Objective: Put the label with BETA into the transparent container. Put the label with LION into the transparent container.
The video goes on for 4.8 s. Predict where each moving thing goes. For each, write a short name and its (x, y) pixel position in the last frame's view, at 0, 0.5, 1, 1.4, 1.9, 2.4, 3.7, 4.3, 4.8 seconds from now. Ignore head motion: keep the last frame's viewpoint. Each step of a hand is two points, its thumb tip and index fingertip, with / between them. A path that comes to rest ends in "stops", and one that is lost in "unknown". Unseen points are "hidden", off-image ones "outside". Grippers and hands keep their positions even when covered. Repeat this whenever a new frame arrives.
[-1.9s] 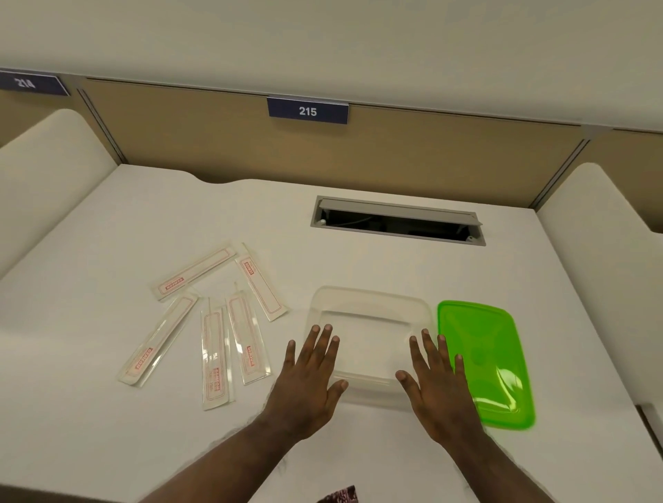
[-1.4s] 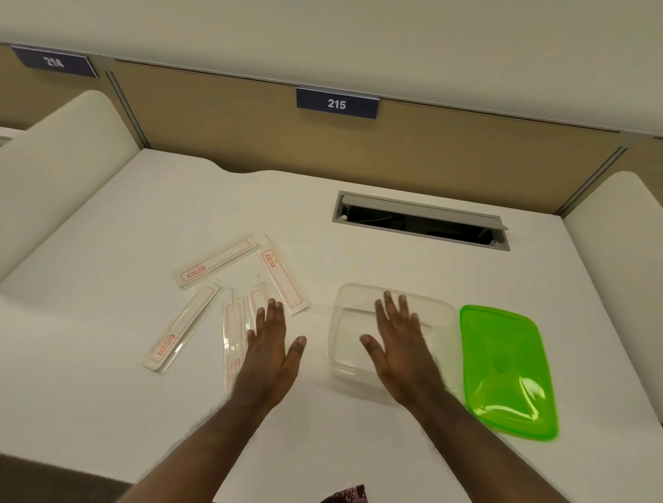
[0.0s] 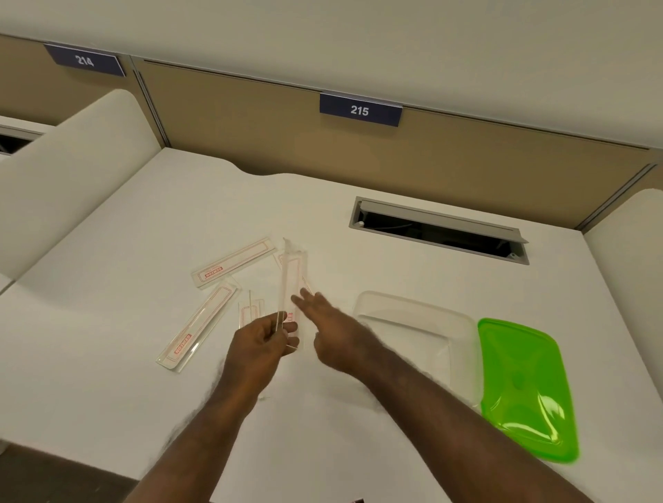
clear label holder marked BETA: (293, 296) (363, 301) (434, 319) (460, 304) (469, 302) (457, 323) (404, 378) stops
left hand: (284, 327)/(289, 314) (311, 311)/(333, 305) (349, 297)/(379, 294) (376, 250)/(396, 269) (406, 274)/(407, 260) (402, 302)/(404, 281) (365, 340)/(366, 340) (348, 316)/(351, 303) (260, 366)/(252, 356)
right hand: (326, 334)/(296, 290) (406, 290)/(398, 244) (514, 331)/(498, 276) (560, 324)/(528, 281) (563, 323)/(543, 293) (528, 337)/(528, 314) (457, 371)/(453, 365) (401, 325)/(400, 314) (275, 387)/(270, 354)

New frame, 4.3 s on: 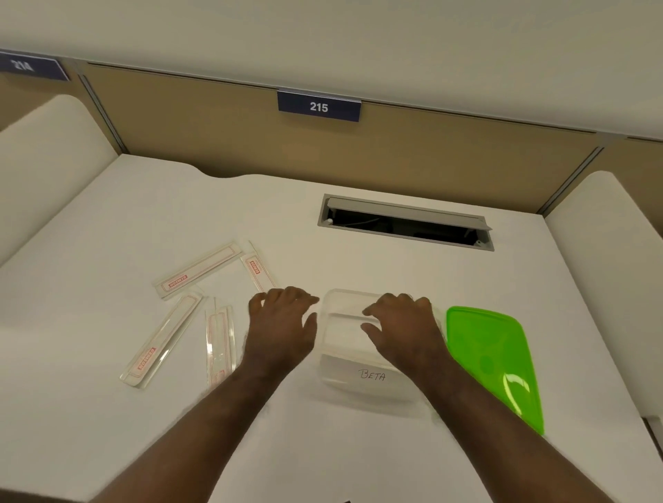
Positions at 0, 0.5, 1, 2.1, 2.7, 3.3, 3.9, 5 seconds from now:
clear label holder marked LION: (220, 347) (220, 347) (214, 351) (334, 340) (411, 290) (410, 300) (385, 333) (374, 333)
left hand: (311, 317)/(314, 303) (226, 375)/(218, 365) (228, 382)/(223, 370) (259, 337)/(291, 328) (335, 265)/(336, 260) (344, 286)/(348, 266) (320, 328)/(326, 328) (314, 289)/(314, 273)
right hand: (364, 322)/(364, 311) (243, 394)/(237, 361) (257, 391)/(231, 353) (393, 332)/(383, 291) (487, 299)/(468, 289) (466, 311)/(464, 291) (427, 355)/(437, 346) (377, 299)/(377, 286)

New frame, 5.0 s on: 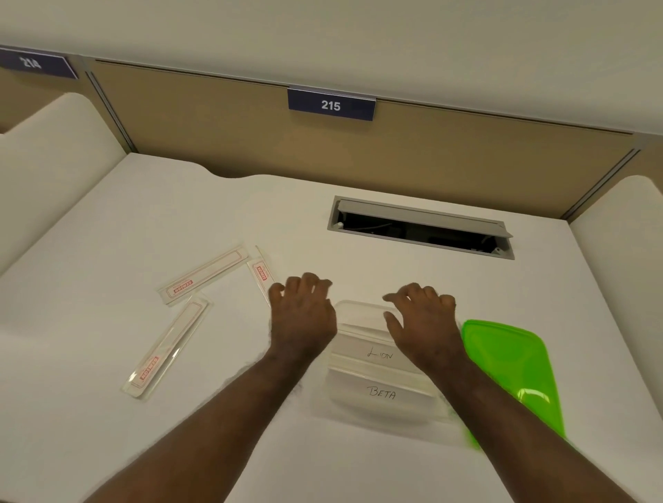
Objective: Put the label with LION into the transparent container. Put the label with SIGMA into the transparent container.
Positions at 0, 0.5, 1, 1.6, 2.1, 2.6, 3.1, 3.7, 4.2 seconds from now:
clear label holder marked SIGMA: (263, 280) (263, 280) (252, 286) (290, 296) (366, 339) (416, 349) (440, 342) (402, 385) (390, 398)
left hand: (323, 303)/(323, 285) (275, 314)/(275, 303) (282, 314)/(286, 313) (264, 308)/(281, 310) (305, 308)/(323, 318) (342, 310)/(349, 299) (353, 295)/(352, 284) (353, 359)/(349, 341) (336, 360)/(340, 357)
right hand: (390, 315)/(389, 300) (301, 312)/(301, 297) (296, 320)/(278, 299) (337, 298)/(323, 255) (424, 342)/(423, 296) (483, 350)/(472, 343) (522, 345)/(497, 323) (439, 387)/(442, 366) (430, 399)/(441, 373)

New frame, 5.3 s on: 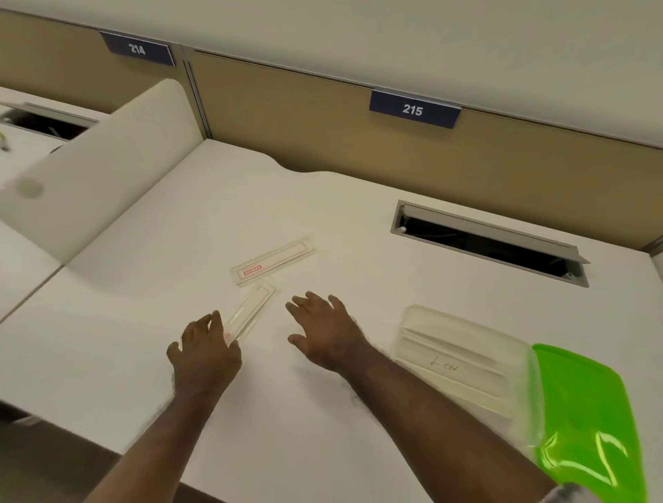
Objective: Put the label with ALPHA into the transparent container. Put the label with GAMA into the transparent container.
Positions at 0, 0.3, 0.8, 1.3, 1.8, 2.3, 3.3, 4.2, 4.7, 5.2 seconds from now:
clear label holder marked ALPHA: (246, 314) (236, 321) (264, 312) (362, 319) (457, 341) (530, 325) (464, 369) (455, 365) stops
left hand: (231, 353)/(216, 327) (208, 348)/(213, 338) (235, 327)/(243, 329) (313, 317)/(324, 317) (401, 299)/(399, 300) (449, 286)/(449, 285) (415, 338)/(414, 329) (409, 320)/(422, 300) (304, 299)/(300, 265) (238, 294)/(229, 263)
right hand: (292, 334)/(290, 301) (251, 358)/(247, 320) (294, 325)/(287, 282) (406, 315)/(401, 275) (521, 362)/(507, 331) (618, 351)/(596, 338) (511, 407)/(523, 394) (489, 341)/(498, 322) (389, 296)/(400, 264) (301, 286)/(309, 257)

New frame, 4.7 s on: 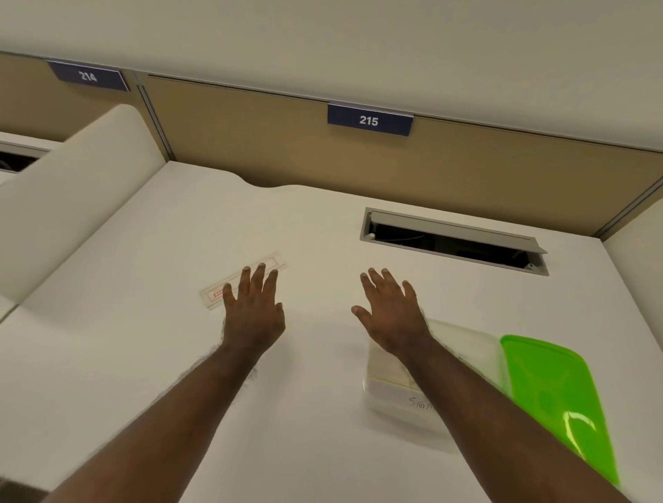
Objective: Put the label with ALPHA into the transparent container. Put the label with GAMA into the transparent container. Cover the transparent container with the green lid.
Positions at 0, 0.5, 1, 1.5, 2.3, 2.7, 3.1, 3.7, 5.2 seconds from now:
clear label holder marked GAMA: (241, 279) (241, 279) (241, 277) (264, 277) (409, 332) (470, 341) (518, 322) (438, 379) (427, 402)
left hand: (274, 315)/(268, 282) (207, 317)/(196, 287) (207, 301)/(207, 295) (231, 292)/(241, 297) (341, 313)/(359, 321) (425, 321)/(415, 309) (447, 288)/(445, 298) (396, 361)/(392, 345) outside
right hand: (357, 304)/(366, 271) (271, 303)/(277, 272) (227, 306)/(232, 274) (274, 294)/(267, 257) (456, 348)/(450, 310) (537, 364)/(526, 336) (631, 332)/(585, 333) (493, 394)/(490, 370) (598, 473)/(616, 459)

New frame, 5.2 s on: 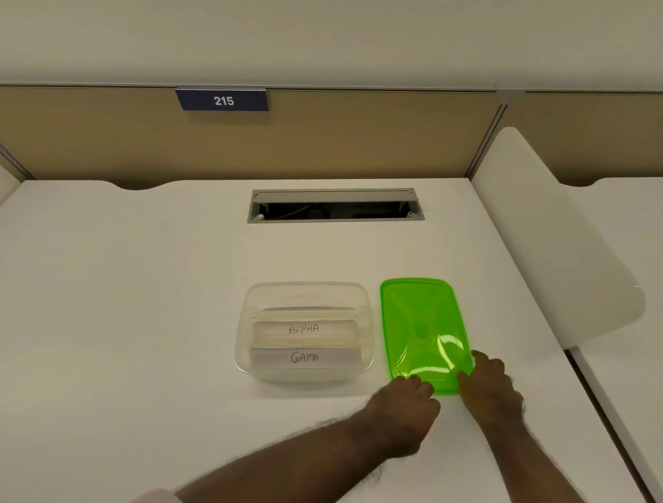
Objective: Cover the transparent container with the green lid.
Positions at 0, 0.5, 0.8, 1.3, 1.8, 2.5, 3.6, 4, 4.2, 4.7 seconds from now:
green plastic lid: (425, 334) (426, 332) (440, 318) (419, 303) (317, 327) (310, 325) stops
left hand: (406, 437)/(412, 424) (407, 438)/(417, 414) (427, 373)/(421, 345) (386, 307)/(378, 309) (247, 321)/(246, 323) (251, 321)/(239, 322) (259, 282)/(257, 289) (250, 283)/(256, 289) (251, 280)/(253, 291) (252, 285)/(250, 293)
right hand: (458, 376)/(473, 360) (473, 373)/(472, 383) (483, 341)/(476, 352) (470, 282)/(462, 283) (364, 312)/(377, 297) (354, 301)/(365, 293) (357, 297)/(362, 304) (357, 296)/(362, 305) (354, 292)/(359, 306) (357, 282)/(360, 293)

